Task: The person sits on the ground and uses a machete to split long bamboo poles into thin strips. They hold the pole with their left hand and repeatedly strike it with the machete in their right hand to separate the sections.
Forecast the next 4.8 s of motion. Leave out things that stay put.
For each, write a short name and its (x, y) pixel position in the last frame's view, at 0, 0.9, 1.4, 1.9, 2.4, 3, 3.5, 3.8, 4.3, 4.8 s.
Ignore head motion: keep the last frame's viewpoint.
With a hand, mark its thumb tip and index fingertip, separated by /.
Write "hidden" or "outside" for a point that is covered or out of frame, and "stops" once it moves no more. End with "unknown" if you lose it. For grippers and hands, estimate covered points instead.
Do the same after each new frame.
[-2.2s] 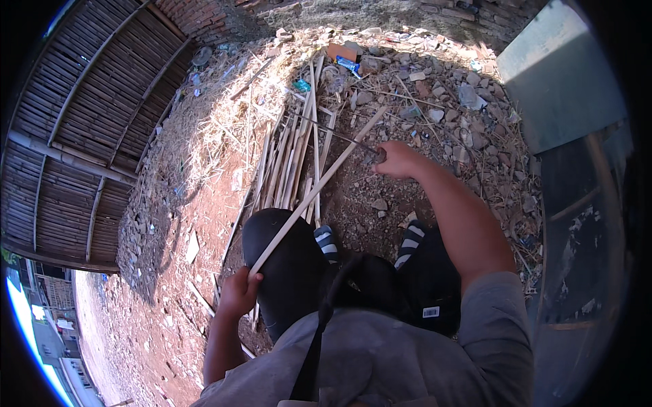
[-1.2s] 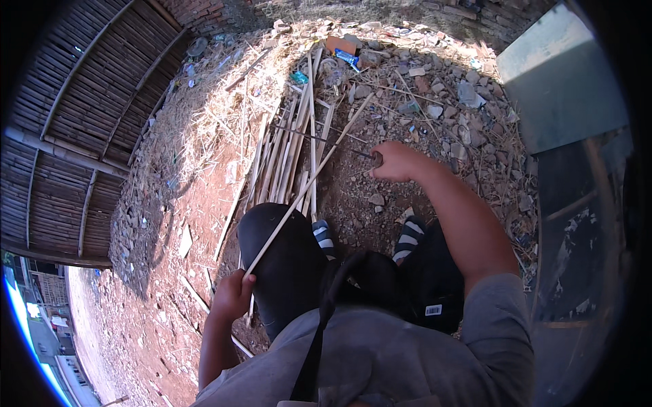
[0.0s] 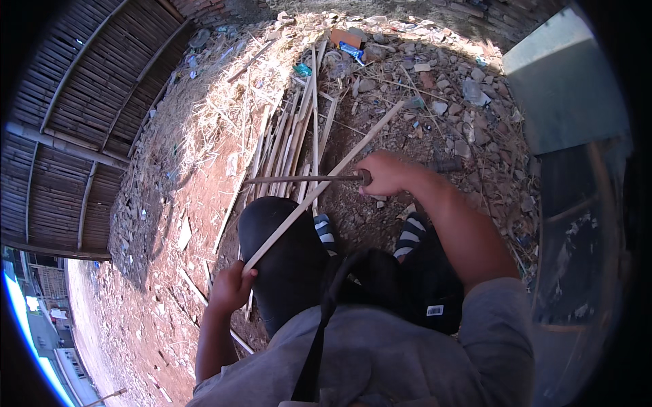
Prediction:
machete: (310, 179) (305, 188) (307, 183) (303, 197) (304, 194) (324, 149) (337, 130) (440, 98) (414, 109) (441, 116)
thin bamboo strip: (322, 186) (322, 178) (321, 182) (317, 178) (318, 176) (321, 179) (316, 173) (261, 184) hidden hidden
left hand: (255, 270)/(243, 277) (257, 270)/(244, 276) (255, 268)/(243, 274) (251, 269)/(245, 278) (253, 269)/(247, 279) (254, 268)/(243, 277) (254, 270)/(244, 279) (232, 285)/(228, 292) (231, 350)/(216, 357) (280, 253)/(278, 253)
right hand: (361, 193)/(364, 177) (361, 195)/(364, 183) (363, 194)/(364, 177) (361, 197)/(364, 182) (362, 195)/(366, 180) (377, 171)/(378, 160) (380, 159)/(388, 151) (435, 131)/(442, 135) (419, 138)/(430, 133) (449, 150)/(460, 138)

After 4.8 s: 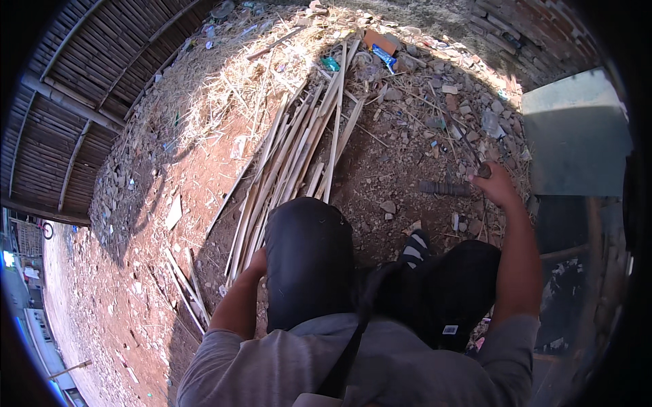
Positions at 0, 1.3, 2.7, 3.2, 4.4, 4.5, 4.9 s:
machete: (468, 146) (461, 157) (351, 172) (342, 186) (365, 167) (357, 163) (396, 121)
long bamboo strip: (337, 120) (327, 127) (385, 167) (380, 157) (378, 184) (387, 169) (383, 177)
left hand: (277, 251)/(274, 250) (320, 217)/(318, 205) (259, 295)/(248, 301) (261, 290)/(249, 297) (256, 288)/(248, 295) (256, 288)/(249, 294) (249, 288)/(242, 295)
right hand: (470, 180)/(480, 170) (467, 191)/(475, 191) (398, 201)/(402, 186) (394, 210)/(398, 199) (413, 193)/(412, 187) (405, 194)/(406, 187) (433, 169)/(437, 163)

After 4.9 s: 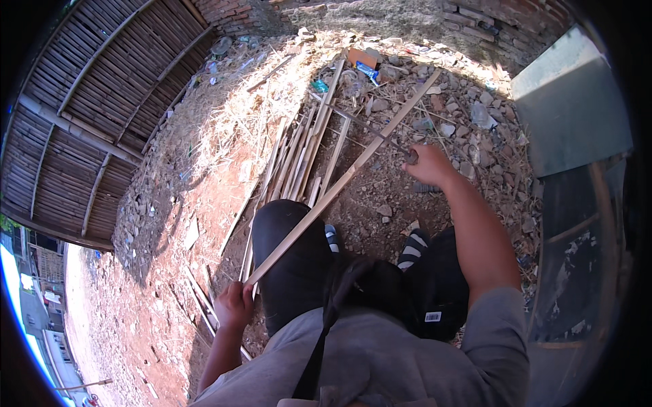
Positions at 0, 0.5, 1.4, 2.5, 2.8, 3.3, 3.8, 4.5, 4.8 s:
machete: (365, 126) (372, 127) (358, 105) (330, 169) (350, 151) (345, 150) (350, 148) (376, 141) (341, 166)
long bamboo strip: (348, 173) (347, 174) (354, 169) (347, 175) (349, 181) (346, 163) (337, 162) (348, 181) (349, 173)
left hand: (248, 285)/(243, 291) (241, 286)/(239, 293) (261, 282)/(246, 273) (261, 274)/(254, 286) (261, 275)/(254, 286) (257, 271)/(254, 285) (258, 275)/(255, 285) stops
right hand: (406, 163)/(411, 157) (396, 164)/(404, 155) (369, 168)/(368, 165) (375, 192)/(380, 181) (388, 185)/(390, 174) (381, 187)/(384, 172) (393, 181)/(395, 171) (404, 175)/(409, 167) (392, 189)/(396, 172)

